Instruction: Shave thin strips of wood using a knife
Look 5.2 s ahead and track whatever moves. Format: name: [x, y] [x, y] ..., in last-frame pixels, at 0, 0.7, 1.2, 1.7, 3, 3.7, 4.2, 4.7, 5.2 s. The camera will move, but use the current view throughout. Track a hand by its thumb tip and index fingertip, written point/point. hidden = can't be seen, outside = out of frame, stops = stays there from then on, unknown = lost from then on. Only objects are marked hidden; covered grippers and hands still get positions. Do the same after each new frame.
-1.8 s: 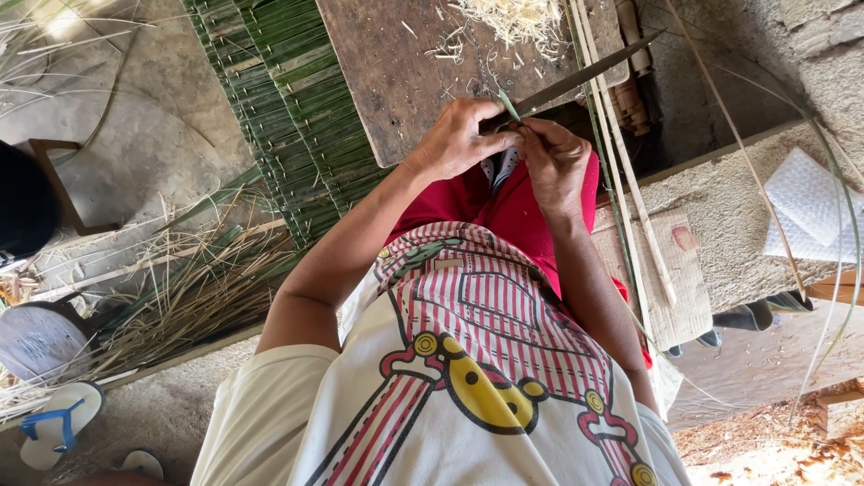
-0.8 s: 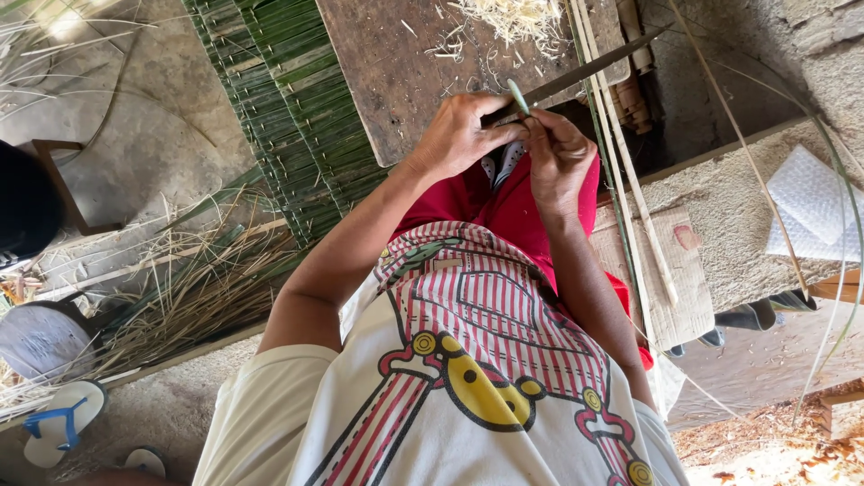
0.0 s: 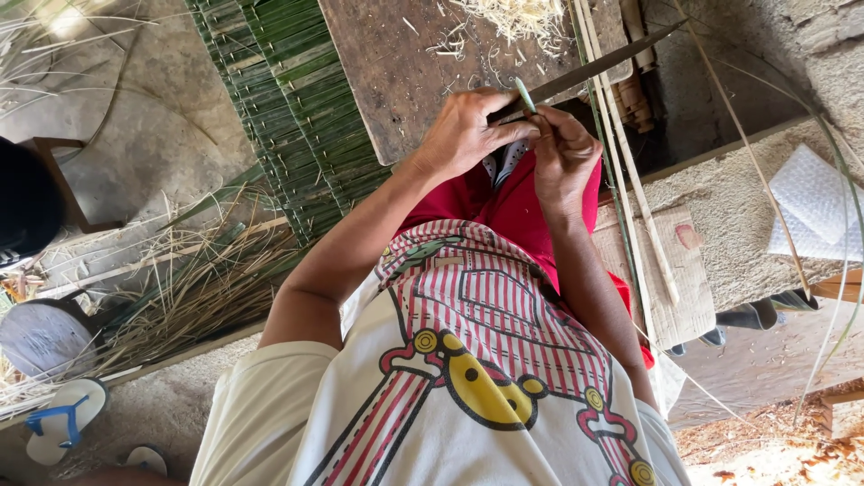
long knife: [578, 77] [578, 85] [564, 70] [556, 68] [483, 80] [407, 64] [376, 82] stops
thin green bamboo strip: [529, 103] [526, 109] [527, 97] [521, 94] [505, 125] [482, 168] [492, 157] [520, 210] [516, 227]
left hand: [529, 135]/[518, 121] [527, 143]/[523, 129] [524, 137]/[515, 112] [519, 134]/[512, 104] [478, 113]/[468, 126] [416, 86]/[413, 82] [455, 126]/[476, 128] [482, 166]/[476, 150] [484, 186]/[488, 178]
right hand: [536, 129]/[534, 110] [531, 129]/[529, 119] [533, 115]/[531, 104] [536, 111]/[526, 109] [514, 134]/[509, 134] [487, 179]/[487, 176] [499, 170]/[501, 163] [497, 181]/[497, 176] [507, 185]/[493, 215]

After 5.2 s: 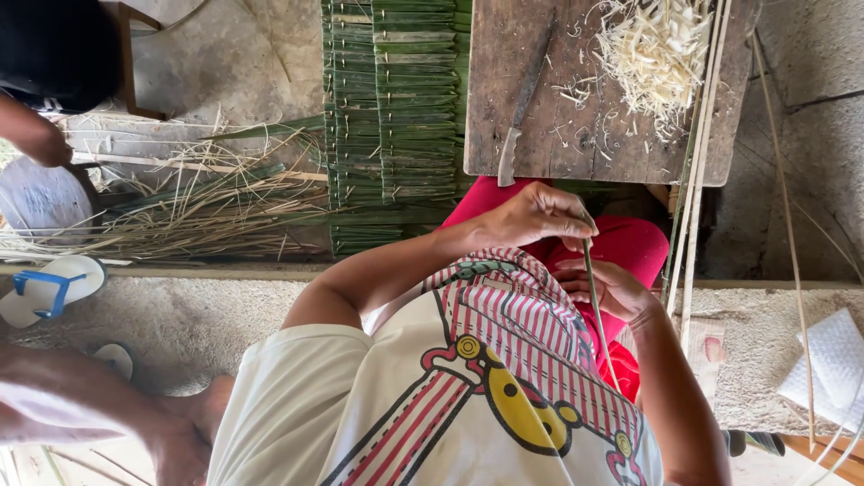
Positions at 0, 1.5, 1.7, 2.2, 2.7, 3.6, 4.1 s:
thin green bamboo strip: [591, 277] [603, 257] [605, 245] [593, 195] [591, 150] [581, 171] [535, 203]
left hand: [588, 228]/[595, 223] [596, 178]/[598, 175] [597, 163]/[611, 156] [575, 117]/[589, 107] [584, 151]/[600, 135] [561, 110]/[562, 99] [519, 135]/[508, 104]

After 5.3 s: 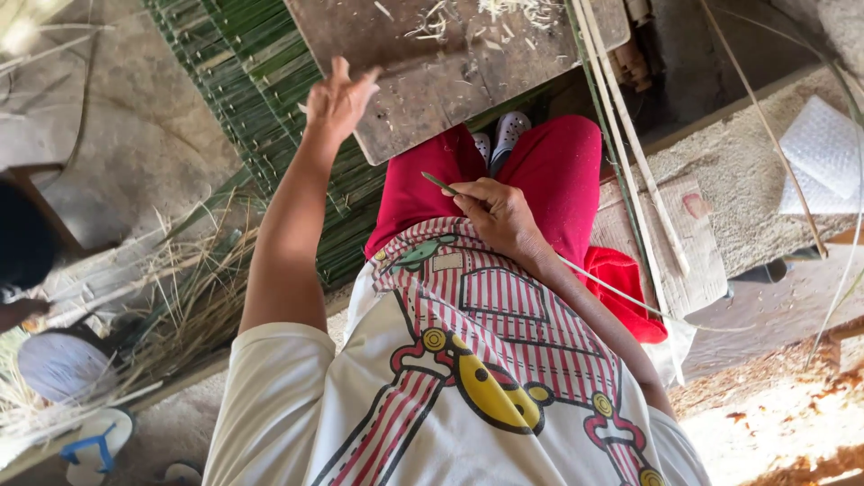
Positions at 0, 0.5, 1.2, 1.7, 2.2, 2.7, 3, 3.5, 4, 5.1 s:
long knife: [398, 68] [394, 88] [444, 88] [419, 55] [471, 41] outside [420, 43] [408, 39] [356, 94] [399, 42]
thin green bamboo strip: [443, 185] [446, 183] [446, 182] [446, 181] [447, 180] [450, 180] [445, 179] [449, 181] [450, 182] [460, 146]
pile of pale wood shavings: [513, 8] [514, 4] outside outside outside outside outside outside outside outside
left hand: [375, 86]/[380, 65] [364, 98]/[344, 102] [409, 96]/[390, 99] [398, 74]/[379, 86] [452, 58]/[435, 66] [401, 2]/[394, 35] [403, 54]/[394, 80] [398, 63]/[380, 82] [388, 123]/[364, 99] [407, 75]/[388, 34]
right hand: [460, 200]/[448, 189] [460, 198]/[451, 187] [460, 193]/[450, 181] [461, 189]/[449, 180] [461, 190]/[452, 179] [464, 195]/[454, 184] [461, 191]/[451, 181] [464, 192]/[454, 182] [463, 192]/[455, 180] [476, 172]/[464, 158]

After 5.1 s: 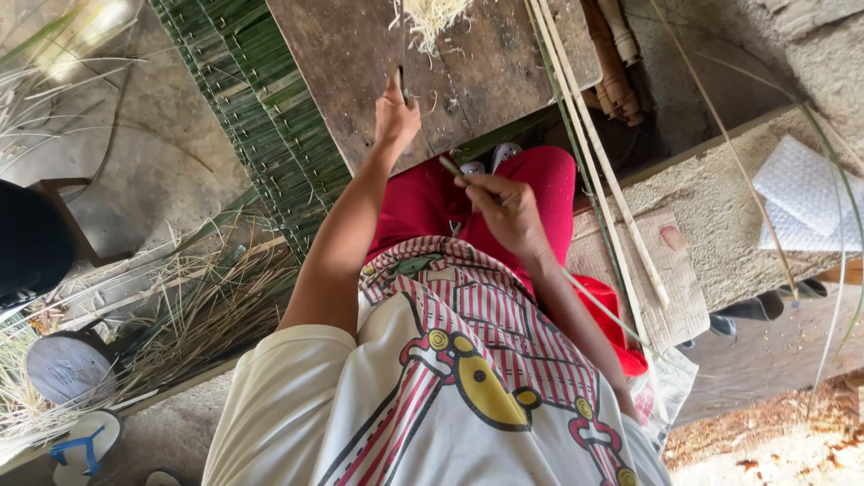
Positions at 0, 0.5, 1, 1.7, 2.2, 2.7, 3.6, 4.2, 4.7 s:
long knife: [402, 74] [418, 92] [503, 143] [506, 135] [481, 122] [486, 122] [464, 116] [459, 117] [469, 112]
thin green bamboo strip: [455, 170] [464, 151] [445, 173] [439, 166] [442, 154] [436, 149] [424, 149] [427, 144] [432, 142]
left hand: [409, 104]/[392, 67] [397, 128]/[413, 120] [424, 164]/[425, 179] [426, 161]/[424, 182] [425, 153]/[429, 178] [435, 154]/[423, 176] [418, 147]/[416, 178] [418, 149]/[417, 178] [439, 164]/[434, 169]
right hand: [470, 194]/[459, 181] [478, 173]/[471, 156] [452, 191]/[465, 169] [456, 185]/[454, 172] [455, 173]/[454, 161] [452, 171]/[447, 162] [437, 166]/[429, 167] [443, 159]/[433, 160] [448, 156]/[436, 157]

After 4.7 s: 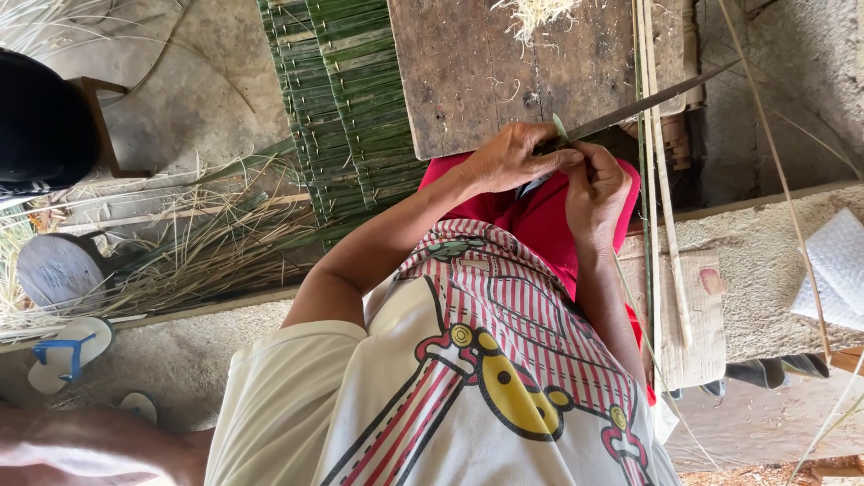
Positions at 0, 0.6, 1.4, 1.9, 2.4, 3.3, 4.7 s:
long knife: [624, 112] [624, 113] [653, 117] [643, 126] [659, 117] [663, 121] [512, 88]
thin green bamboo strip: [563, 134] [594, 120] [599, 132] [606, 133] [584, 136] [593, 138] [578, 145]
left hand: [574, 158]/[558, 163] [574, 160]/[547, 169] [564, 162]/[562, 161] [557, 162]/[555, 161] [574, 158]/[583, 153] [571, 166]/[582, 156] [496, 112]/[493, 112]
right hand: [575, 152]/[563, 151] [607, 140]/[597, 138] [612, 145]/[597, 148] [616, 147]/[599, 150] [592, 149]/[582, 153] [598, 158]/[592, 152] [578, 165]/[575, 157]

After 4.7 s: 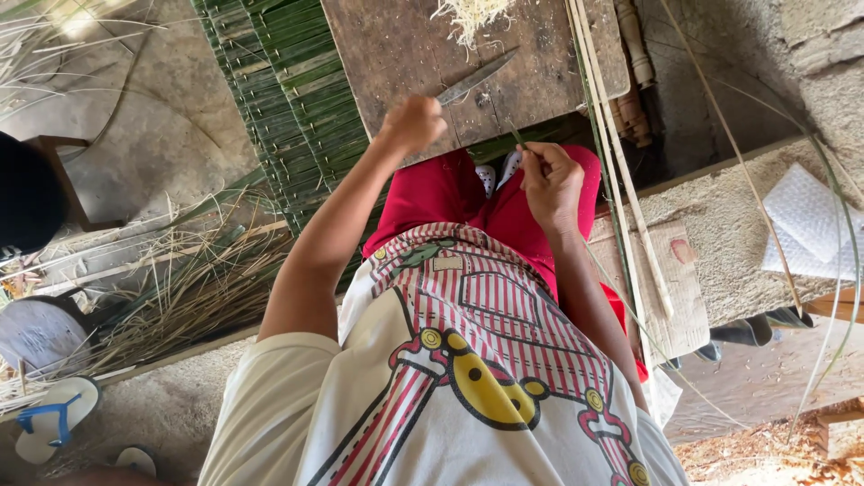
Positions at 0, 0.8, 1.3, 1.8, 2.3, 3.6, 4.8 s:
long knife: [452, 93] [474, 106] [474, 106] [474, 106] [474, 106] [474, 106] [448, 105]
thin green bamboo strip: [518, 138] [510, 138] [501, 124] [489, 123] [485, 147] [524, 183] [505, 158]
left hand: [441, 119]/[439, 118] [589, 304]/[607, 310] [468, 119]/[485, 97] [481, 127]/[477, 117] [478, 150]/[473, 139] [508, 189]/[512, 192] [426, 124]/[423, 110]
right hand: [522, 157]/[517, 150] [526, 150]/[518, 145] [509, 141]/[504, 134] [493, 139]/[493, 139] [498, 151]/[493, 149] [535, 181]/[537, 167] [520, 169]/[516, 162]

